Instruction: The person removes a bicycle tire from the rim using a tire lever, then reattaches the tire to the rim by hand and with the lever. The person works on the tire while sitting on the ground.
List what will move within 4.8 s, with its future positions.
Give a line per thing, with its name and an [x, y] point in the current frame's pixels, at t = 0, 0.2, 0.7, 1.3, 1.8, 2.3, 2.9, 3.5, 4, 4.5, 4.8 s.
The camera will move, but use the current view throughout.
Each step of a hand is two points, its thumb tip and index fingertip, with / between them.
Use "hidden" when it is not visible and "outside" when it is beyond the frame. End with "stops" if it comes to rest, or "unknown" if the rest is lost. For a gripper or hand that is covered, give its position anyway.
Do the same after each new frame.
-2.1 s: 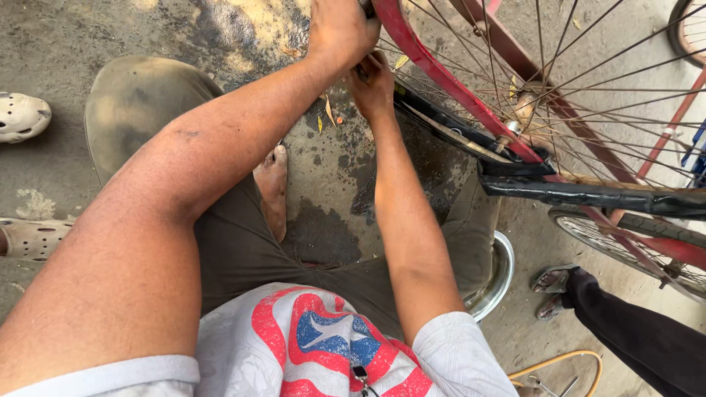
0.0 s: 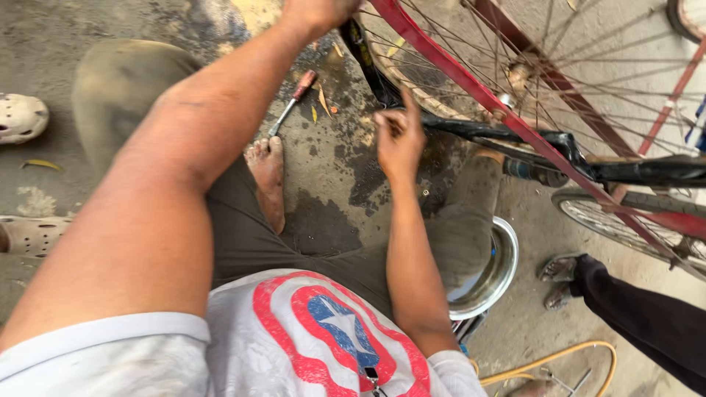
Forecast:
black rubber inner tube: [463, 129] [460, 126] [454, 117] [457, 119] [460, 113] [458, 130] [446, 120] [444, 107] stops
left hand: [354, 12]/outside outside [347, 11]/outside outside outside outside outside outside outside outside outside
right hand: [383, 121]/[407, 96] [339, 60]/[363, 35] [329, 41]/[348, 23] [329, 43]/[341, 35] [335, 27]/[346, 12] [347, 54]/[369, 31] [334, 32]/[345, 23] [327, 30]/[345, 1] [343, 42]/[361, 21] [333, 34]/[347, 28] [327, 28]/[338, 16]

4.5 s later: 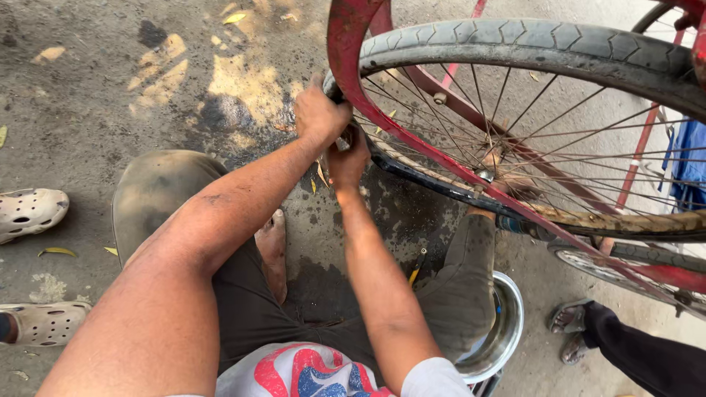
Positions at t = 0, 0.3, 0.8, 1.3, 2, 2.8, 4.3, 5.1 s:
black rubber inner tube: [430, 182] [431, 184] [418, 176] [412, 175] [404, 173] [418, 177] [423, 185] [389, 159]
left hand: [351, 100]/[326, 80] [342, 97]/[325, 80] [355, 101]/[336, 64] [356, 99]/[330, 72] [344, 98]/[333, 64] [338, 106]/[330, 75] [363, 96]/[359, 100] [355, 103]/[335, 65]
right hand: [331, 129]/[342, 123] [325, 124]/[334, 114] [331, 140]/[359, 121] [328, 134]/[352, 116] [304, 147]/[332, 129] [329, 141]/[345, 117] [347, 123]/[354, 104] [319, 134]/[361, 114]

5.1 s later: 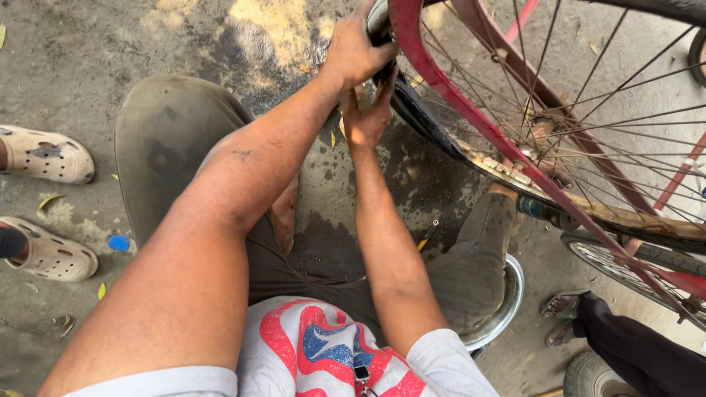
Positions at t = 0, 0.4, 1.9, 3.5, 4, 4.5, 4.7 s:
black rubber inner tube: [421, 119] [429, 132] [438, 142] [435, 134] [408, 109] [399, 91] [399, 77]
left hand: [395, 48]/outside [384, 44]/[368, 13] [377, 43]/[371, 9] [406, 32]/[392, 15] unknown
right hand: [349, 80]/[399, 63] [362, 75]/[372, 74] [366, 78]/[380, 69] [374, 70]/[384, 44] [389, 170]/[391, 162] [394, 123]/[405, 117] [392, 83]/[398, 82]

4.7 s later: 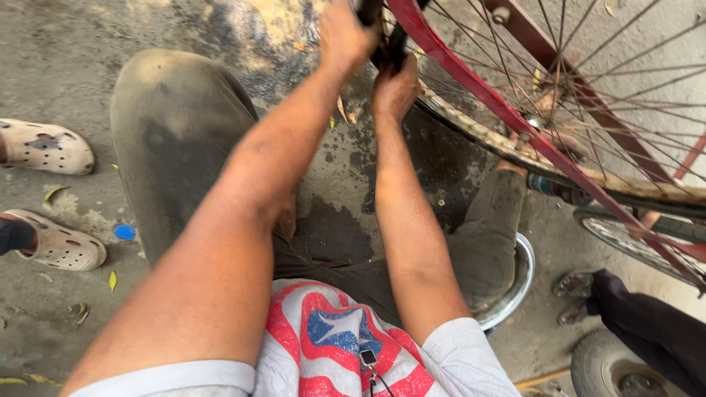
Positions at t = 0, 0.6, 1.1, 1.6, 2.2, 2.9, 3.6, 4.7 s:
black rubber inner tube: [395, 46] [387, 40] [388, 49] [384, 47] [396, 85] [393, 78] [399, 87] [393, 63]
left hand: [376, 20]/outside [374, 40]/[349, 8] [372, 32]/[353, 3] [374, 47]/[354, 8] [381, 24]/[362, 13] [387, 33]/[361, 7] [383, 36]/[363, 14] [381, 32]/[363, 19]
right hand: [387, 52]/[394, 51] [380, 52]/[378, 41] [390, 59]/[390, 60] [365, 67]/[373, 48] [377, 97]/[394, 69] [380, 85]/[389, 62] [395, 98]/[403, 81] [373, 66]/[376, 47]

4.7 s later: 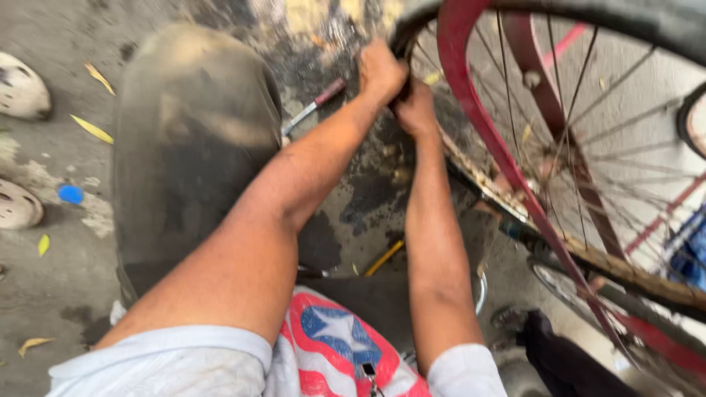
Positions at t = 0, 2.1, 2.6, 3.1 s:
black rubber inner tube: [404, 88] [402, 107] hidden hidden
left hand: [400, 56]/[386, 37] [417, 28]/[407, 27] unknown
right hand: [385, 88]/[392, 69] [380, 108]/[406, 93] [363, 97]/[398, 71] [365, 97]/[394, 72]

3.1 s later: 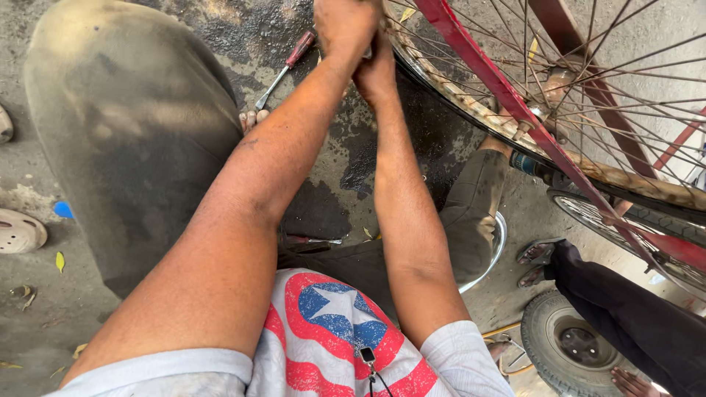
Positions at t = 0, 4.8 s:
spoked bicycle wheel with tire: [554, 88] [539, 92]
right hand: [338, 42]/[366, 5] [385, 156]/[383, 149]

